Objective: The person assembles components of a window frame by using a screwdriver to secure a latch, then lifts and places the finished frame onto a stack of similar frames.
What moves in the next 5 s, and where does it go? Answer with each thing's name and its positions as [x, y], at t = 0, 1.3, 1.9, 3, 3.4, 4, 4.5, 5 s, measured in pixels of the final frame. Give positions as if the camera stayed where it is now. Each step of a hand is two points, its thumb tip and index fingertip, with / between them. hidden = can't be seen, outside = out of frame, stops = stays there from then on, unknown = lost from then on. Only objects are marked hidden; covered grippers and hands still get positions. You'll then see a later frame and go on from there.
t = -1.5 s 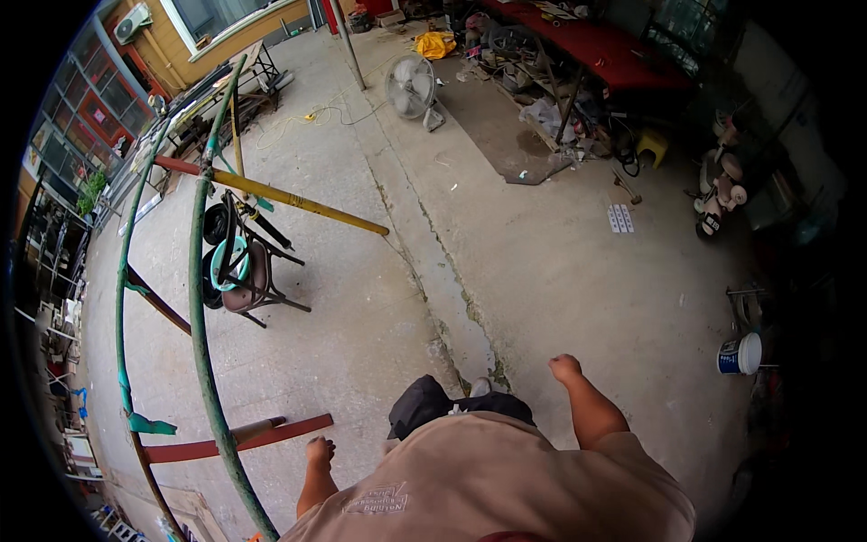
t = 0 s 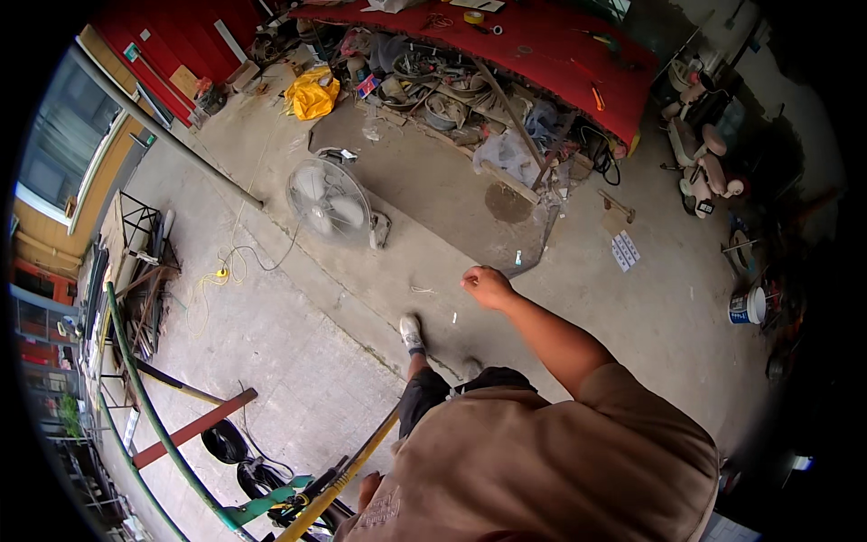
left hand: [377, 467]/[379, 467] [347, 295]/[351, 302] [337, 189]/[339, 194] [383, 183]/[389, 192] [410, 199]/[417, 208] [404, 202]/[410, 209] [419, 240]/[424, 244] [413, 207]/[416, 212]
right hand: [462, 285]/[467, 281] [521, 210]/[524, 216] [483, 151]/[491, 157] [365, 178]/[368, 177] [363, 181]/[368, 177] [387, 152]/[391, 148] [362, 128]/[368, 126] [361, 119]/[365, 117]

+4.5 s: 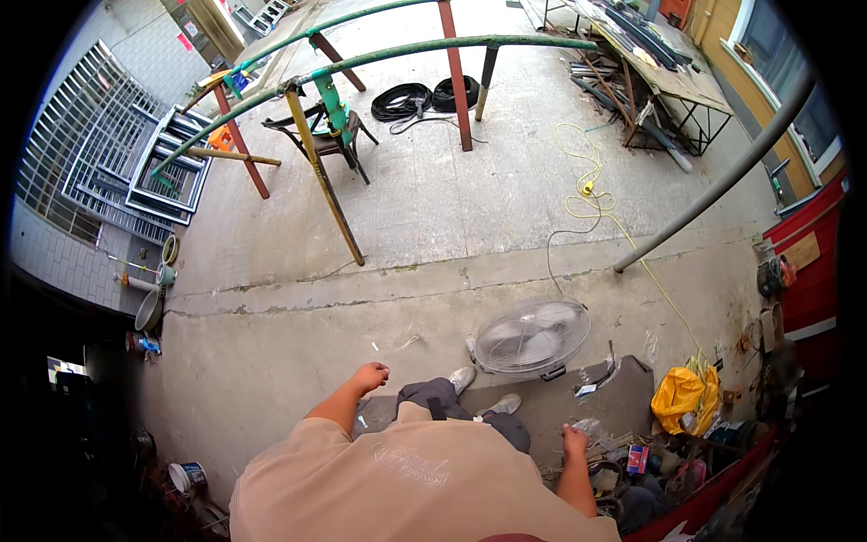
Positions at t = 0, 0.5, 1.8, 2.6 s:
left hand: [389, 372]/[389, 373] [415, 394]/[415, 393] [396, 396]/[396, 398] [539, 372]/[534, 369]
right hand: [564, 426]/[563, 432] [582, 432]/[581, 437] [592, 459]/[593, 466] [733, 461]/[731, 464]

